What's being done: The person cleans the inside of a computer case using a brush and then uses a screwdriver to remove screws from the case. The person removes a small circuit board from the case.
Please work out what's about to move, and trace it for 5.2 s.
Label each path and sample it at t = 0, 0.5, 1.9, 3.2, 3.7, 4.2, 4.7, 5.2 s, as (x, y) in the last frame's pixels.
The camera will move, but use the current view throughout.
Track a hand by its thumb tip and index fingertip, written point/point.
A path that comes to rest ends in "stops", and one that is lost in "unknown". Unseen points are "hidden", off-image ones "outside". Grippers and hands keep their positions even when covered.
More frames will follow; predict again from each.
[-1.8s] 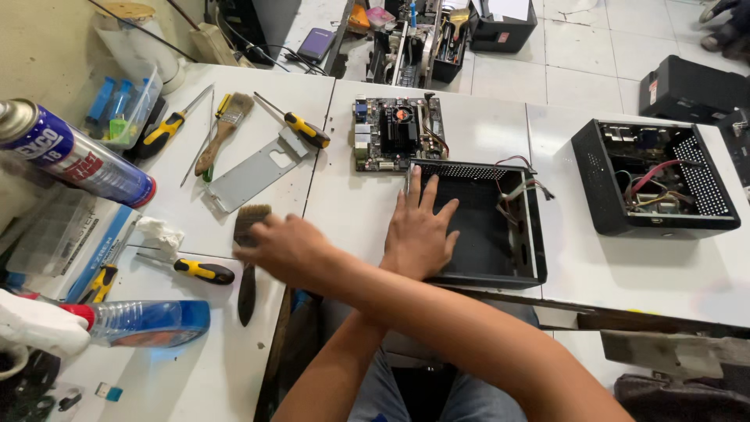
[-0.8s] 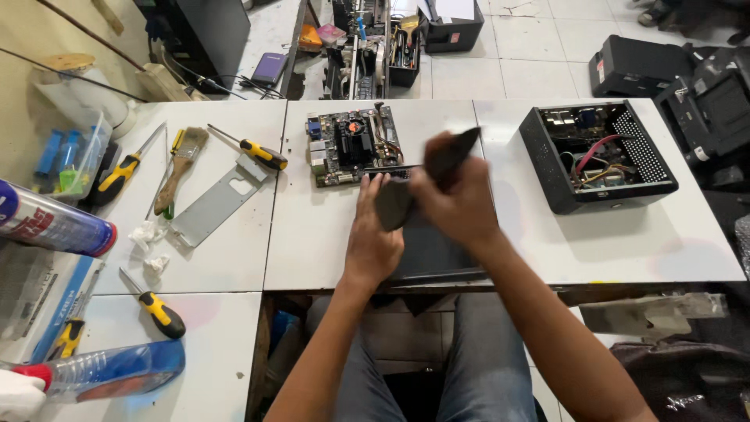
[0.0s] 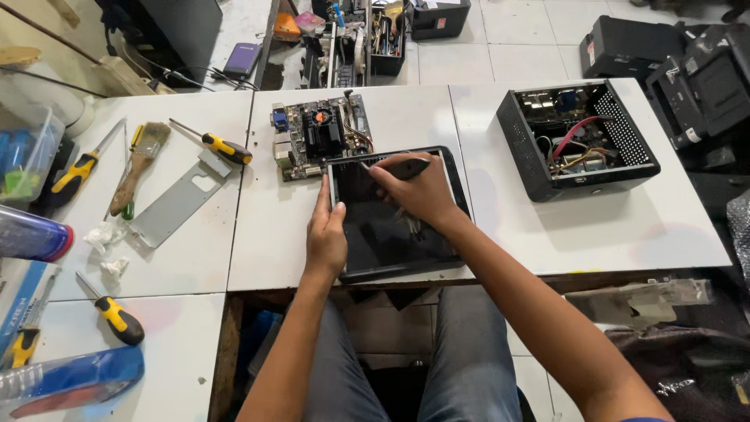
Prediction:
dark-handled paintbrush: (396, 171) (385, 192) (399, 173) (447, 171) (434, 155) (432, 151) (433, 164) (429, 177)
empty black computer case: (398, 216) (397, 214) (394, 215) (394, 211) (398, 205) (404, 202) stops
left hand: (339, 207)/(325, 175) (338, 207)/(324, 176) (338, 208)/(324, 175) (340, 212)/(345, 174) (365, 218)/(374, 184) (398, 251)/(405, 207) (398, 253)/(398, 201) (396, 251)/(398, 200)
right hand: (372, 174)/(371, 173) (365, 201)/(369, 208) (382, 171)/(385, 168) (436, 177)/(440, 177) (417, 151)/(424, 153) (417, 151)/(419, 151) (419, 171)/(436, 183) (423, 189)/(441, 204)

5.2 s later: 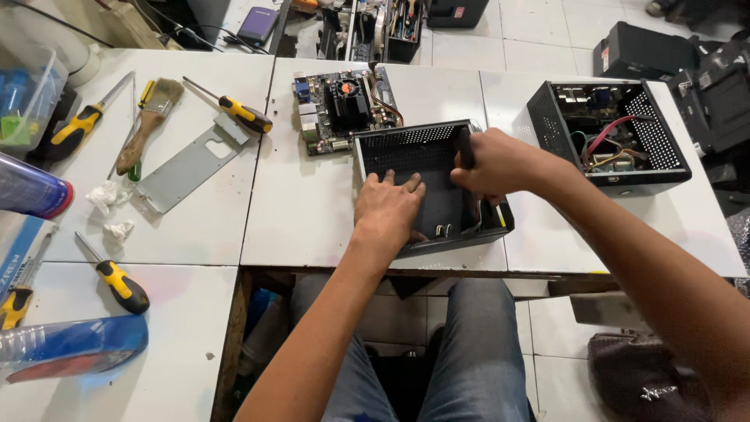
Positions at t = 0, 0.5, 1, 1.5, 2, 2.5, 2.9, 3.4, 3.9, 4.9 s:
dark-handled paintbrush: (465, 162) (469, 161) (449, 149) (465, 125) (487, 179) (476, 170) (462, 160) (468, 152) (468, 160) (438, 183)
left hand: (417, 238)/(423, 186) (413, 233)/(421, 186) (409, 232)/(425, 189) (402, 207)/(425, 190) (412, 231)/(423, 177) (419, 237)/(440, 177) (422, 237)/(434, 196) (424, 235)/(433, 196) (425, 236)/(433, 198) (410, 206)/(418, 197)
right hand: (456, 174)/(474, 192) (445, 166)/(455, 182) (445, 152)/(462, 161) (453, 131)/(464, 149) (473, 184)/(482, 193) (459, 169)/(462, 173) (448, 157)/(453, 166) (454, 156)/(455, 159) (456, 175)/(483, 193) (413, 186)/(431, 209)

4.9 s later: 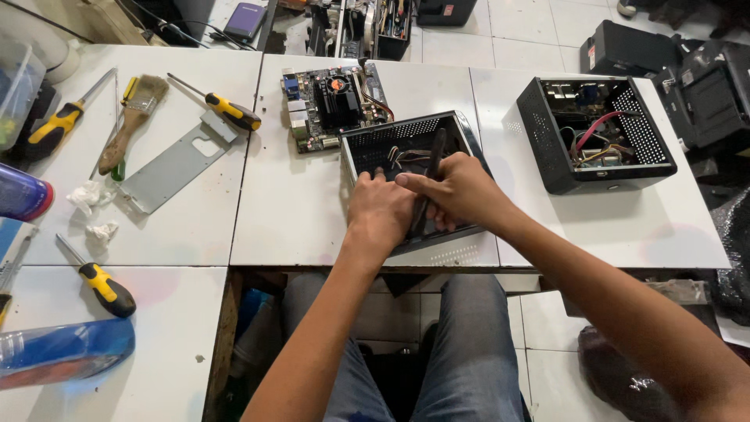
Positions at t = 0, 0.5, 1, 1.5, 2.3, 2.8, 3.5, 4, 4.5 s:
dark-handled paintbrush: (430, 178) (453, 176) (449, 178) (405, 171) (421, 170) (419, 185) (387, 145) (404, 156) (463, 141)
empty black computer case: (416, 183) (419, 182) (422, 184) (427, 183) (427, 190) stops
left hand: (403, 202)/(410, 193) (402, 199)/(423, 195) (373, 187)/(392, 146) (380, 166)/(367, 126) (368, 192)/(360, 133) (370, 192)/(367, 134) stops
right hand: (405, 182)/(423, 205) (438, 192)/(459, 200) (436, 197)/(454, 203) (393, 149)/(393, 179) (400, 176)/(402, 192) (402, 187)/(407, 199) (363, 148)/(372, 140) (394, 158)/(388, 148) (447, 146)/(445, 139)

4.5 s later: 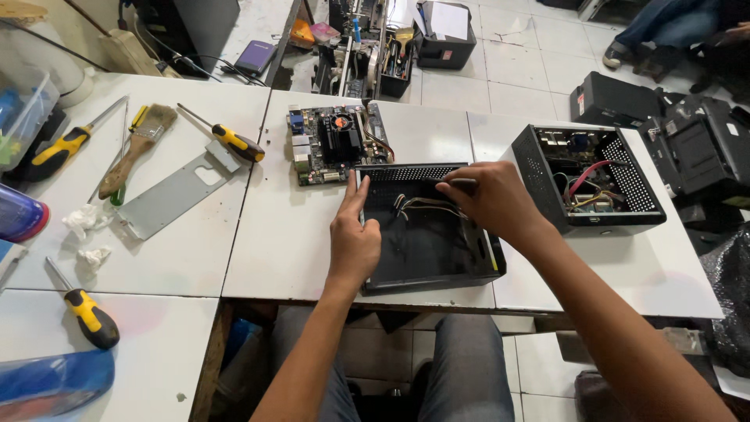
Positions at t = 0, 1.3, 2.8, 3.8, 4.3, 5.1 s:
dark-handled paintbrush: (459, 183) (568, 186) (478, 228) (442, 229) (425, 261) (415, 248)
empty black computer case: (428, 227) (430, 229) (448, 248) (444, 246) (432, 251) (423, 250)
left hand: (367, 229)/(367, 176) (449, 229)/(454, 200) (424, 198)/(411, 188) (409, 199)/(411, 181) (392, 208)/(395, 184) (384, 205)/(387, 185)
right hand: (443, 186)/(442, 180) (554, 170)/(554, 180) (469, 230)/(469, 220) (433, 232)/(433, 225) (422, 274)/(413, 271) (402, 257)/(398, 246)

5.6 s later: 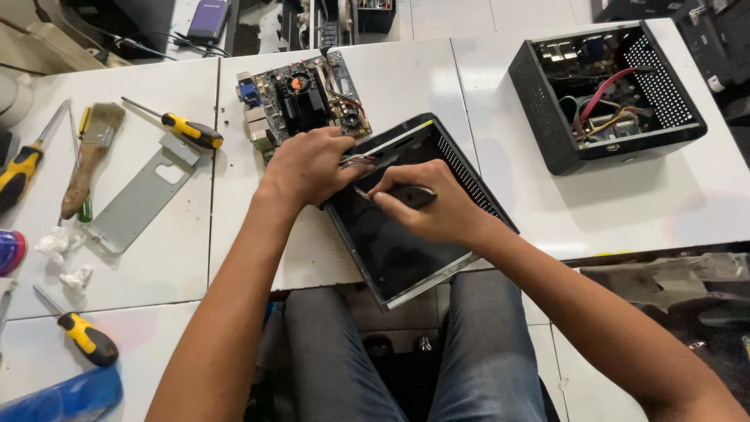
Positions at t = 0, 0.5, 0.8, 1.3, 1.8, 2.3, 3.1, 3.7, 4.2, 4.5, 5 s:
dark-handled paintbrush: (396, 195) (405, 185) (405, 166) (413, 171) (408, 171) (409, 169) (404, 187) (408, 203) (421, 172) (388, 175) (393, 190)
right hand: (376, 201)/(376, 202) (380, 187)/(389, 206) (386, 155)/(385, 171) (392, 164)/(386, 182) (389, 166)/(383, 185) (387, 170)/(384, 189) (378, 190)/(382, 212) (407, 214)/(403, 202) (415, 173)/(413, 170) (383, 175)/(383, 172) (377, 192)/(380, 189)

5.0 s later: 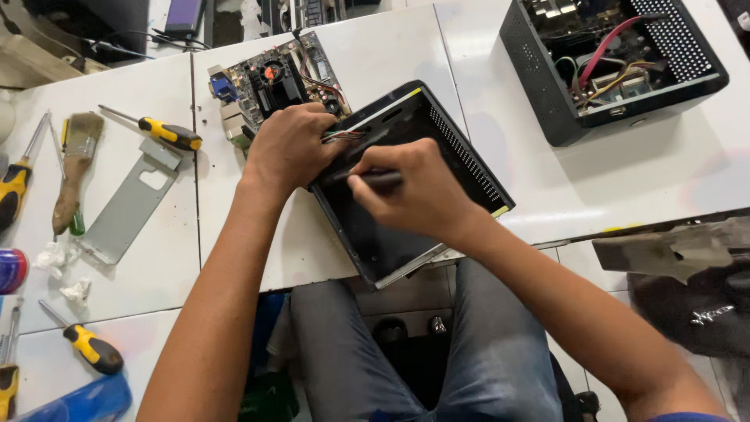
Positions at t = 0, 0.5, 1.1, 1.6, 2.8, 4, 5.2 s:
dark-handled paintbrush: (370, 178) (431, 133) (440, 130) (436, 129) (434, 125) (412, 116) (410, 184)
empty black computer case: (404, 184) (403, 183) (403, 183) (404, 182) (403, 185) (401, 198) (399, 200)
left hand: (351, 141)/(332, 137) (353, 140)/(333, 139) (349, 141)/(338, 136) (350, 137)/(339, 134) (368, 127)/(384, 81) (356, 136)/(376, 98) (360, 149)/(376, 99)
right hand: (353, 182)/(357, 178) (428, 120)/(437, 132) (434, 122)/(436, 127) (433, 119)/(435, 126) (425, 119)/(432, 120) (391, 121)/(410, 130) (404, 188)/(391, 190)

